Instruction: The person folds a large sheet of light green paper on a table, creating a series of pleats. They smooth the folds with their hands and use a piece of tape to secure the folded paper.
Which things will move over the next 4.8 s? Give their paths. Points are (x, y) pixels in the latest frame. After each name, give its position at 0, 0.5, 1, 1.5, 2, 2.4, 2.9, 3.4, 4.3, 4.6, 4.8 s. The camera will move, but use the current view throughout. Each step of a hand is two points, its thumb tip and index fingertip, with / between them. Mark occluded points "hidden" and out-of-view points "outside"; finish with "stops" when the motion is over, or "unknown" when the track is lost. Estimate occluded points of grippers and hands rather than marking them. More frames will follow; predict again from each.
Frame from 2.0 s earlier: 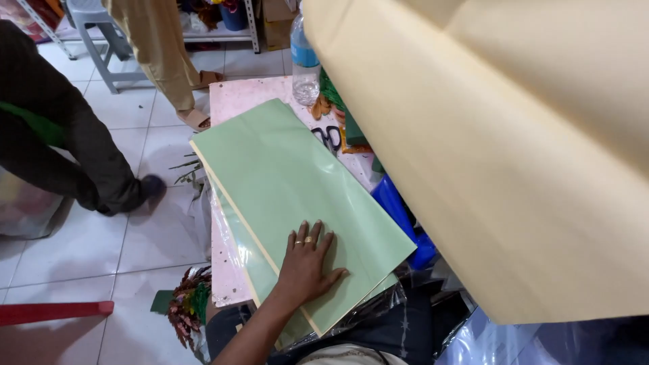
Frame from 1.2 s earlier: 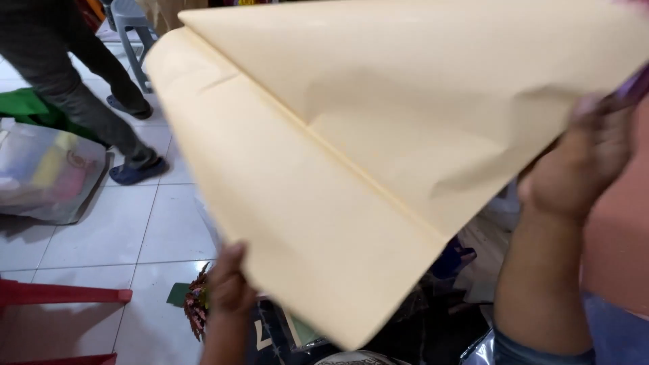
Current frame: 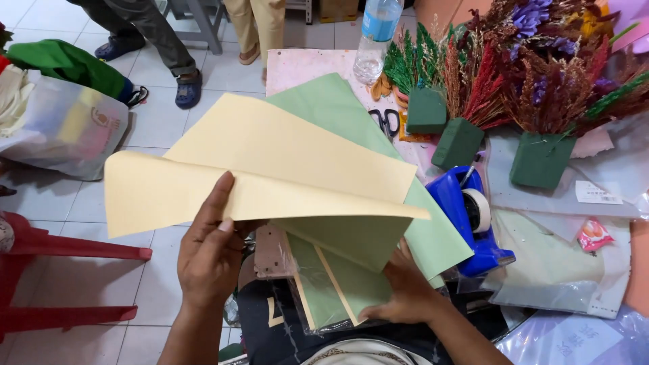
large light green and cream wrapping paper sheet: (279, 182) (315, 219) (314, 212) (310, 206) (300, 218) (298, 206) (263, 153) (286, 212) (279, 218) (288, 220) (258, 179)
left hand: (223, 223)/(226, 180) (197, 249)/(118, 231) (194, 202)/(185, 191) (176, 205)/(172, 203) (164, 223)/(165, 234) (148, 201)/(146, 220) (89, 233)/(98, 221) (143, 238)/(146, 244) (163, 275)/(183, 271) (163, 274)/(178, 277) (102, 209)/(106, 208)
right hand: (359, 305)/(358, 246) (404, 273)/(405, 260) (428, 272)/(415, 255) (446, 249)/(453, 275) (435, 242)/(458, 268) (431, 252)/(440, 265) (434, 208)/(443, 191) (392, 209)/(404, 183) (404, 203)/(408, 189) (402, 199)/(404, 184) (439, 121)/(442, 106)

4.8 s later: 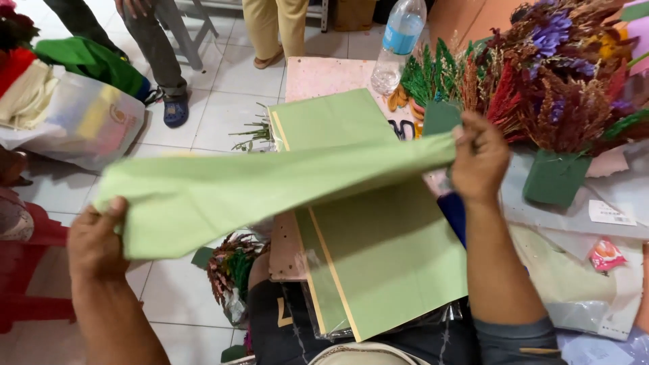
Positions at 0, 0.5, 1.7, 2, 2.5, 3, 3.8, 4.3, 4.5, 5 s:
large light green and cream wrapping paper sheet: (279, 185) (298, 185) (282, 172) (293, 214) (264, 114) (313, 190) (301, 199) (298, 204) (297, 203) (291, 200)
left hand: (127, 206)/(130, 205) (176, 245)/(183, 238) (149, 251)/(150, 249) (163, 256)/(167, 244) (6, 136)/(11, 108) (182, 264)/(183, 253) (164, 250)/(165, 252) (159, 256)/(162, 264) (162, 256)/(164, 264) (164, 258)/(166, 249)
right hand: (458, 137)/(463, 122) (435, 190)/(439, 177) (449, 184)/(453, 171) (418, 211)/(418, 201) (523, 85)/(537, 73) (439, 213)/(439, 200) (430, 222)/(433, 204) (417, 221)/(422, 200) (378, 232)/(374, 215) (363, 233)/(363, 210)

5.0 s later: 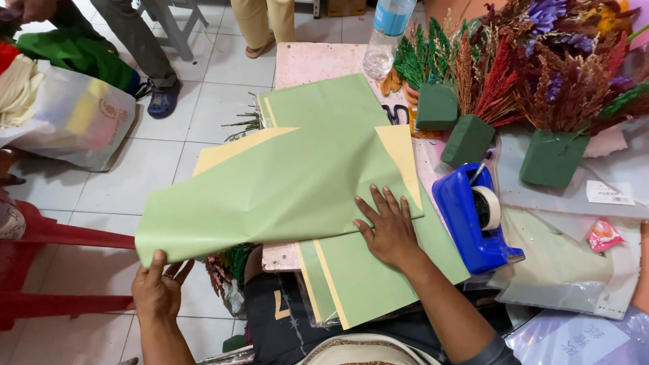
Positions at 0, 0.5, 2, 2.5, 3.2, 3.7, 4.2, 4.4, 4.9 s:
large light green and cream wrapping paper sheet: (284, 191) (286, 184) (293, 157) (326, 160) (305, 166) (361, 148) (361, 154) (357, 160) (348, 162)
left hand: (156, 253)/(158, 243) (159, 235)/(158, 243) (280, 204)/(284, 196) (272, 194)/(256, 167) (268, 210)/(239, 193) (344, 202)/(348, 184) (351, 205)/(354, 197) (358, 214)/(356, 209) (345, 234)/(345, 211)
right hand: (357, 222)/(357, 199) (356, 224)/(359, 200) (334, 222)/(336, 195) (334, 223)/(336, 196) (326, 223)/(321, 196) (320, 237)/(324, 199) (363, 183)/(381, 170) (354, 188)/(375, 168) (324, 208)/(324, 179)

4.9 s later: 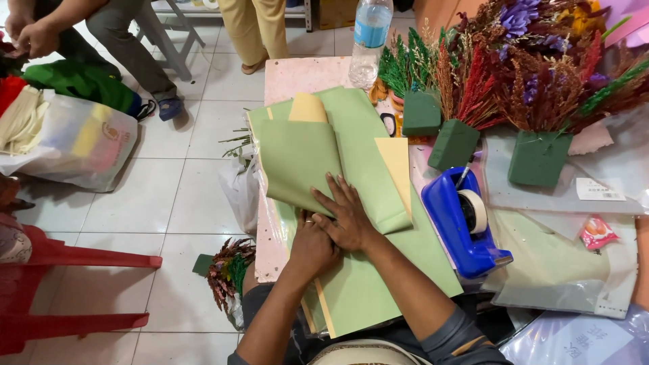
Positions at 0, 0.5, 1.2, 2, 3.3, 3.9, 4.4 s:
large light green and cream wrapping paper sheet: (337, 170) (332, 169) (330, 167) (326, 165) (329, 166) (354, 149) (348, 168)
left hand: (338, 242)/(338, 219) (341, 251)/(338, 225) (339, 254)/(336, 233) (317, 185)/(304, 163) (252, 156)/(236, 149) (335, 233)/(304, 199) (331, 222)/(333, 199)
right hand: (314, 217)/(313, 189) (301, 208)/(304, 191) (292, 212)/(298, 182) (305, 226)/(302, 200) (308, 221)/(302, 198) (370, 186)/(361, 178) (349, 211)/(341, 193)

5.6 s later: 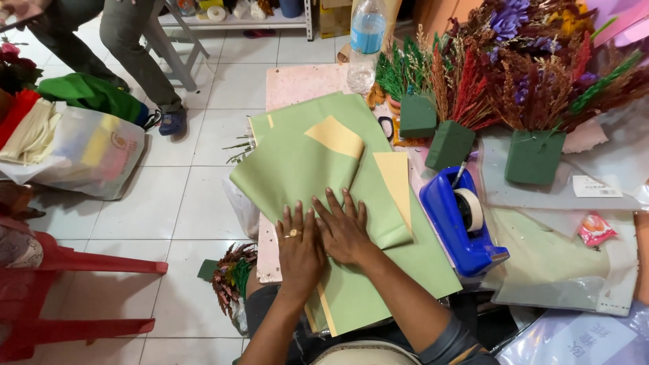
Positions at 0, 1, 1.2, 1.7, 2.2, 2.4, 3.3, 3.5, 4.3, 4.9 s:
large light green and cream wrapping paper sheet: (324, 182) (324, 185) (317, 187) (316, 186) (306, 188) (283, 181) (329, 186) (329, 190) stops
left hand: (318, 231)/(306, 208) (328, 229)/(322, 200) (324, 226)/(317, 199) (309, 226)/(282, 200) (259, 221)/(248, 213) (274, 230)/(263, 231) (315, 229)/(308, 201) (322, 240)/(311, 203) (288, 223)/(264, 196) (321, 223)/(321, 210)
right hand: (318, 222)/(313, 199) (325, 212)/(326, 192) (323, 218)/(326, 196) (323, 223)/(329, 197) (320, 223)/(328, 204) (317, 230)/(322, 207) (327, 260)/(319, 224) (328, 252)/(325, 221) (298, 219)/(290, 195) (319, 198)/(350, 162)

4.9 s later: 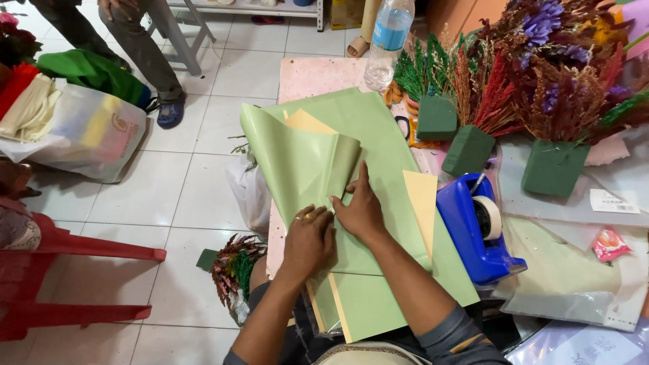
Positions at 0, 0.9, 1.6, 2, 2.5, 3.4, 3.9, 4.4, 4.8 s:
left hand: (333, 224)/(333, 210) (325, 202)/(322, 178) (318, 201)/(321, 179) (318, 206)/(319, 183) (324, 221)/(318, 213) (314, 248)/(312, 248) (308, 252)/(302, 239) (321, 264)/(309, 239) (321, 216)/(315, 198)
right hand: (333, 198)/(367, 164) (332, 187)/(362, 157) (318, 187)/(326, 155) (319, 179)/(325, 146) (307, 158)/(324, 142) (311, 205)/(307, 183) (307, 207)/(306, 180) (304, 196)/(305, 165) (310, 182)/(307, 165)

